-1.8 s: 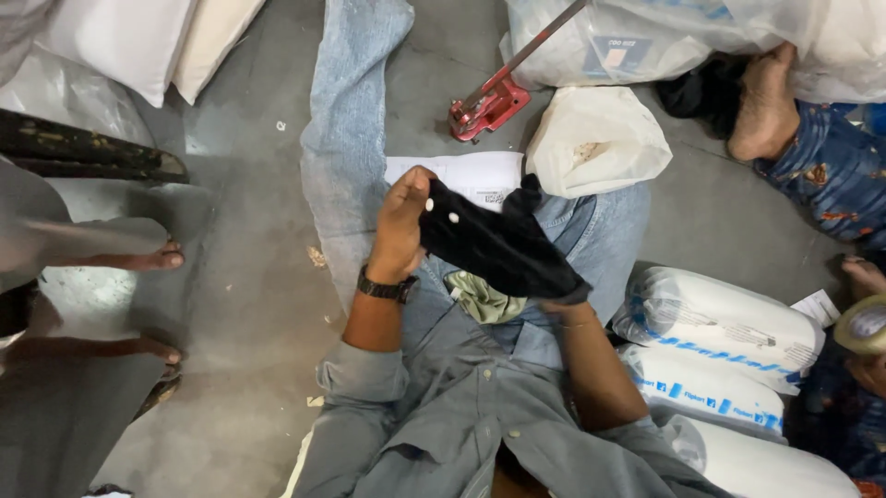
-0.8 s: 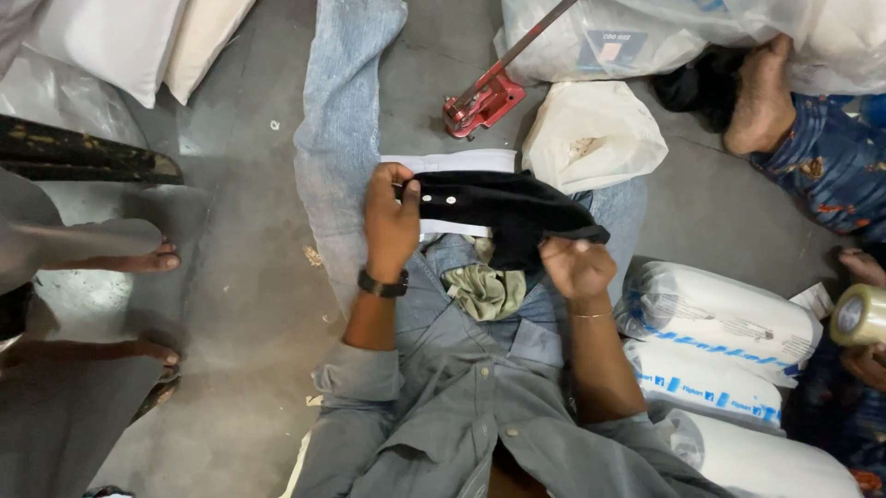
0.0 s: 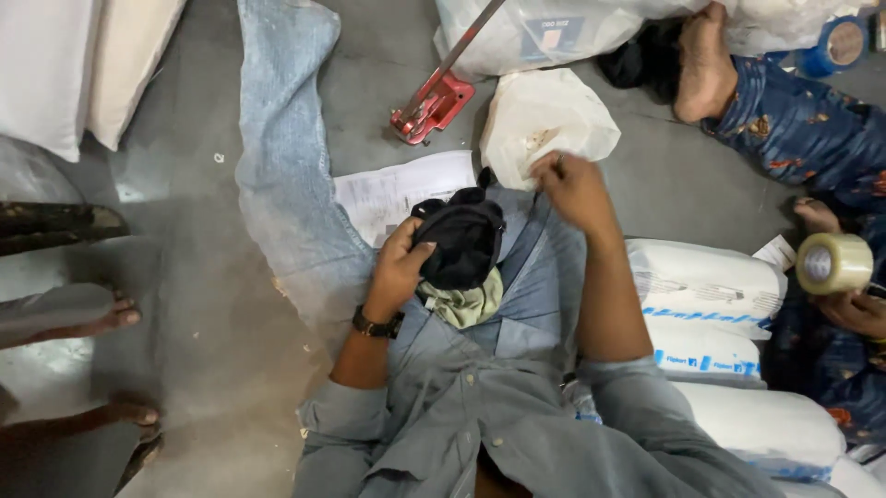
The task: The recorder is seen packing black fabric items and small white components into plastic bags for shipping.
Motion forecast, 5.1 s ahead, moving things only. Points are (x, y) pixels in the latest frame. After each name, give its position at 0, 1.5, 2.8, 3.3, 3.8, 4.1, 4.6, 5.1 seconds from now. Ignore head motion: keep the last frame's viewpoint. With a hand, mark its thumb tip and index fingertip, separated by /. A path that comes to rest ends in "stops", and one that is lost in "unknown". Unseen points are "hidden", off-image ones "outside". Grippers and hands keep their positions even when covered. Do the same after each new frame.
right hand: (544, 169)/(535, 171) (536, 124)/(533, 114) (536, 116)/(533, 104) (526, 122)/(528, 108) (525, 128)/(526, 118) (523, 127)/(521, 114) (533, 141)/(537, 122) (543, 154)/(555, 154)

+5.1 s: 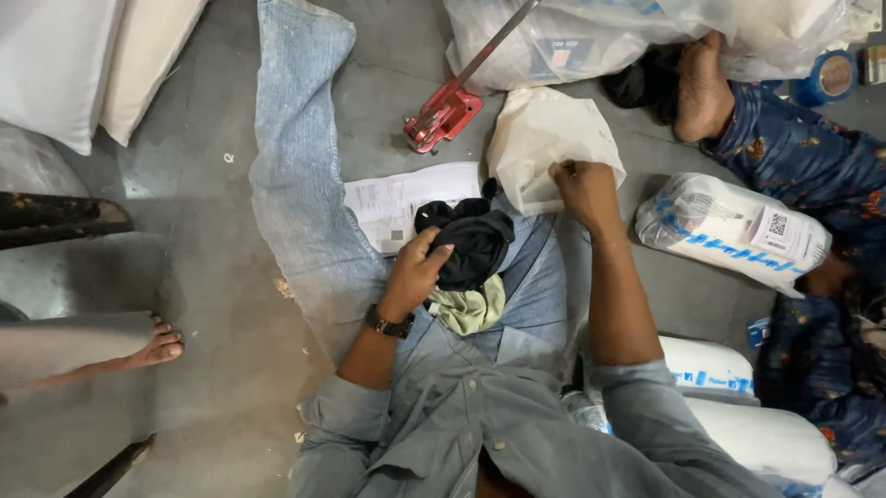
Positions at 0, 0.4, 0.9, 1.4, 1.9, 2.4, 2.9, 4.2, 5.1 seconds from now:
black fabric piece with white snaps: (469, 248) (461, 226) (446, 197) (455, 211) (490, 235) (472, 245) (512, 291) (501, 293) (502, 295)
left hand: (451, 246)/(451, 243) (443, 234)/(445, 240) (427, 226)/(437, 222) (462, 246)/(453, 236) (470, 284)/(477, 260) (504, 305)/(507, 284) (538, 384)/(537, 374) (434, 223)/(447, 217) (442, 229)/(461, 219)
right hand: (555, 169)/(566, 170) (480, 239)/(476, 237) (446, 266)/(437, 244) (466, 254)/(467, 245) (447, 243)/(451, 202) (464, 244)/(452, 220) (453, 237)/(454, 226) (444, 269)/(434, 226) (449, 280)/(445, 240)

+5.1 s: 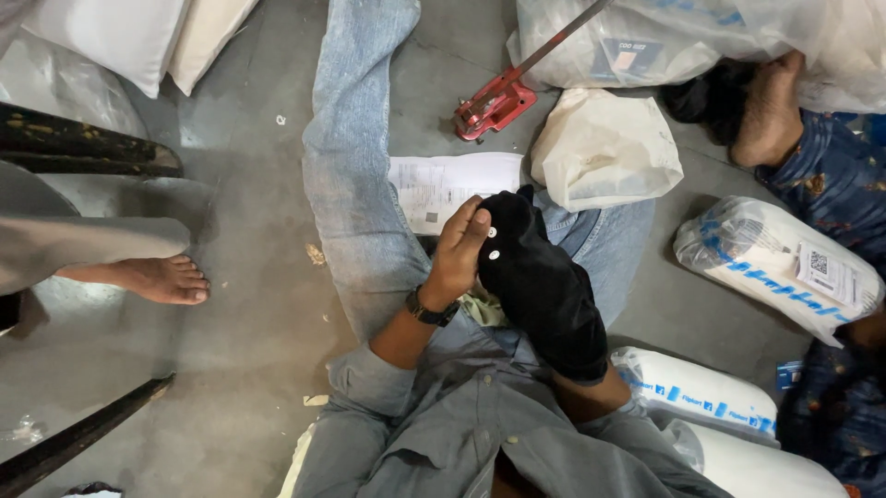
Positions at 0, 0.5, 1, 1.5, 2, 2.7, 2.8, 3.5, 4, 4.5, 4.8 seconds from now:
black fabric piece with white snaps: (540, 284) (561, 271) (561, 268) (558, 268) (556, 269) (552, 272) (552, 272) (551, 277) (551, 286) (549, 292) (498, 234)
small white snap component: hidden hidden hidden hidden hidden (492, 239) (492, 240) (489, 247) (488, 257) hidden hidden
left hand: (487, 212)/(505, 206) (458, 214)/(464, 201) (461, 243)/(468, 221) (472, 234)/(471, 212) (474, 236)/(467, 220) (491, 239)/(482, 230) (490, 239)/(481, 230) (484, 247)/(484, 239) (486, 261)/(480, 252) (471, 252)/(485, 240) (402, 197)/(410, 182)
right hand: (492, 258)/(493, 218) (514, 243)/(521, 206) (523, 234)/(521, 209) (522, 254)/(519, 216) (519, 256)/(520, 222) (510, 232)/(507, 219) (501, 231)/(502, 219) (482, 246)/(499, 231) (511, 269)/(511, 226) (505, 285)/(493, 265) (520, 266)/(520, 239)

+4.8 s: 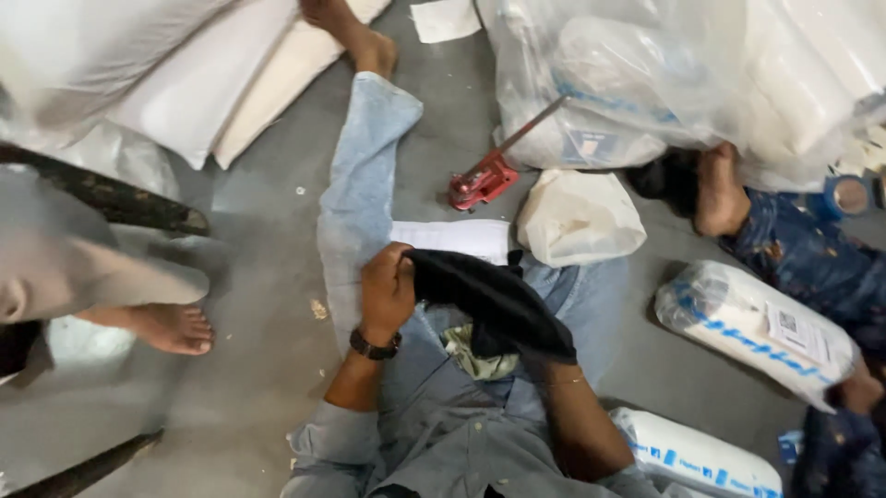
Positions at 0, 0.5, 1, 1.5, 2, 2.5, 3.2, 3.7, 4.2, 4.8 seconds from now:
black fabric piece with white snaps: (487, 297) (509, 281) (501, 295) (492, 312) (488, 304) stops
left hand: (404, 262)/(411, 249) (451, 284)/(445, 260) (463, 303)/(475, 285) (473, 292)/(477, 284) (464, 281)/(472, 282) stops
right hand: (509, 331)/(507, 304) (503, 303)/(497, 281) (475, 302)/(468, 304) (581, 250)/(572, 244) (569, 222)/(565, 219) (568, 227)/(570, 228) (601, 216)/(589, 218) (583, 216)/(574, 220) stops

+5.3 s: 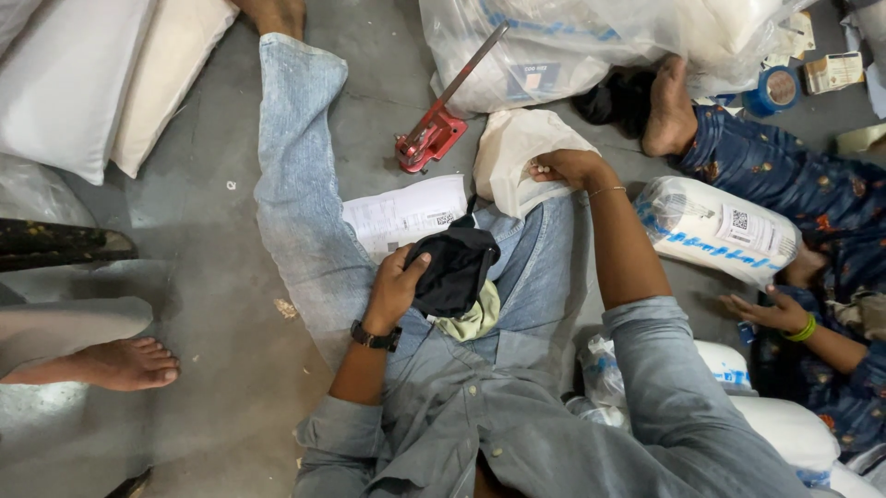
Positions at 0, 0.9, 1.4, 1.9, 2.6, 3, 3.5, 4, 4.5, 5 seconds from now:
black fabric piece with white snaps: (453, 271) (451, 270) (449, 272) (449, 274) (455, 255) (442, 239) (443, 237) stops
left hand: (427, 255)/(434, 250) (426, 256)/(433, 247) (422, 255)/(425, 248) (426, 261)/(432, 254) (417, 231)/(439, 224) (414, 231)/(431, 224) (411, 234)/(426, 226) (414, 234)/(431, 226) stops
right hand: (536, 160)/(530, 168) (533, 163)/(524, 171) (533, 179)/(531, 173) (512, 145)/(516, 124) (522, 199)/(526, 201) (449, 262)/(456, 259) (427, 296)/(427, 292) (429, 291)/(427, 286) (426, 288)/(420, 278) (425, 287)/(420, 273)

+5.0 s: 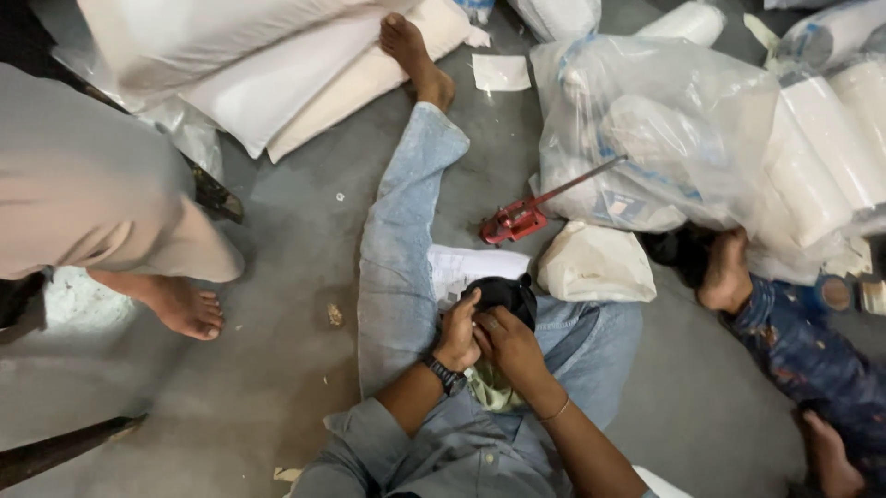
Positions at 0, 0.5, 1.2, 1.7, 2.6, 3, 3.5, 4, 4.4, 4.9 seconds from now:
black fabric piece with white snaps: (503, 299) (500, 294) (490, 298) (489, 294) (496, 298) (498, 299) (495, 305) (498, 311) (494, 326) (494, 322)
left hand: (475, 289)/(491, 292) (473, 289)/(491, 294) (481, 296)/(491, 287) (483, 298)/(492, 294) (474, 300)/(480, 302) (475, 302)/(480, 307) (491, 306)/(497, 309) (498, 333)/(495, 319) (483, 325)/(501, 304) (488, 320)/(494, 304)
right hand: (475, 333)/(475, 319) (478, 328)/(477, 319) (507, 296)/(511, 293) (496, 311)/(495, 298) (474, 335)/(473, 322) (477, 328)/(476, 323) (519, 303)/(517, 298) (521, 300)/(518, 297) (501, 326)/(501, 324) (517, 319)/(516, 318)

